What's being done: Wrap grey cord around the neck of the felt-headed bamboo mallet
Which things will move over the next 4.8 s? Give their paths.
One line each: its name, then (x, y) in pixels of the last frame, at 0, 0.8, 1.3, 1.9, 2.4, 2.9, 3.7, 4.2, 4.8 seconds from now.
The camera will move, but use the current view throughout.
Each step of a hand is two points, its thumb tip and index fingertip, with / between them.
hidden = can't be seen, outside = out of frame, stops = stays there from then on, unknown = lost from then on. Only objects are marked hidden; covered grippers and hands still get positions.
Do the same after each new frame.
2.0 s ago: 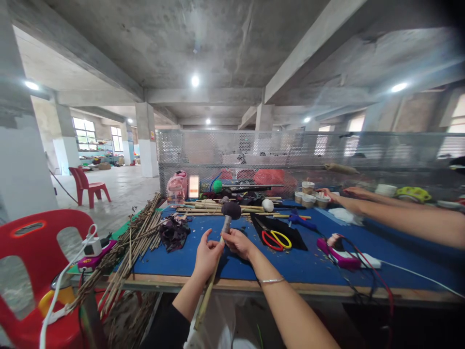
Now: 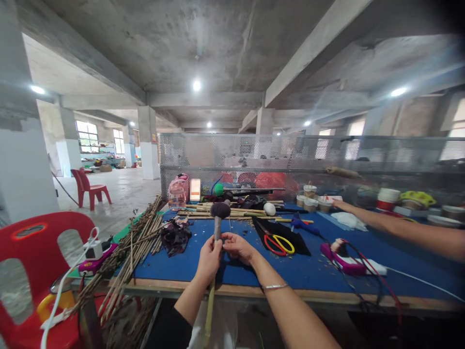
felt-headed bamboo mallet: (217, 244) (201, 237) (190, 230) (177, 221) (204, 222) (177, 214) (208, 217) (168, 213) (199, 220)
ball of grey cord: hidden hidden (225, 206) (230, 206) (219, 216) (254, 206) (226, 213) (273, 196) (228, 206)
left hand: (223, 239)/(222, 239) (205, 244)/(207, 245) unknown
right hand: (223, 247)/(221, 240) (239, 226)/(232, 218) (224, 211)/(225, 204) (231, 202)/(231, 206) (225, 211)/(220, 213) (259, 203)/(260, 205) (233, 203)/(232, 207) (274, 195)/(278, 200) (233, 200)/(233, 202)

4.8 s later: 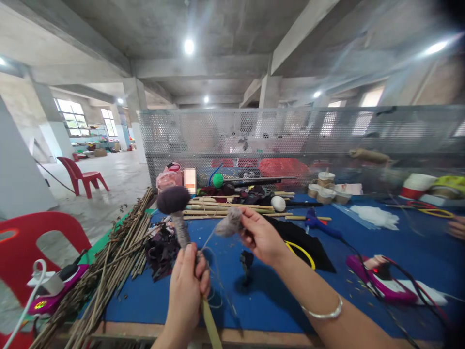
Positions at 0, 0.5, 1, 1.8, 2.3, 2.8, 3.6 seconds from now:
felt-headed bamboo mallet: (185, 246) (136, 251) (173, 242) (152, 248) (136, 253) (175, 249) (158, 249)
ball of grey cord: (230, 223) (265, 207) (227, 240) (203, 257) (261, 208) (247, 209) (245, 243)
left hand: (194, 244)/(198, 254) (155, 246)/(156, 252) (184, 246)/(187, 254) unknown
right hand: (237, 215)/(237, 215) (273, 206)/(275, 208) (234, 226)/(230, 229) (208, 243)/(207, 245) (267, 205)/(269, 205) (251, 206)/(249, 206) (252, 228)/(249, 227)

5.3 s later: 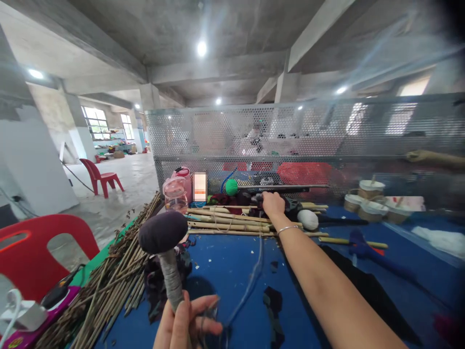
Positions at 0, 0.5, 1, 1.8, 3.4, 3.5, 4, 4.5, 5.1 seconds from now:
felt-headed bamboo mallet: hidden hidden outside (225, 332) (233, 325) (234, 332) (247, 343) (244, 339) (249, 345)
right hand: (263, 197)/(262, 197) (240, 240)/(218, 247) unknown

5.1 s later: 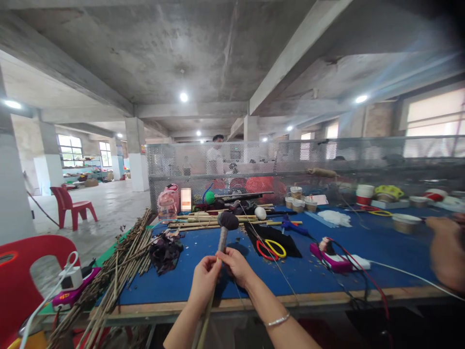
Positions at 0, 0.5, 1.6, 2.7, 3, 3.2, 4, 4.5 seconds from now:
left hand: (223, 260)/(221, 262) (222, 259)/(221, 263) (221, 259)/(222, 264) (219, 258)/(214, 251) stops

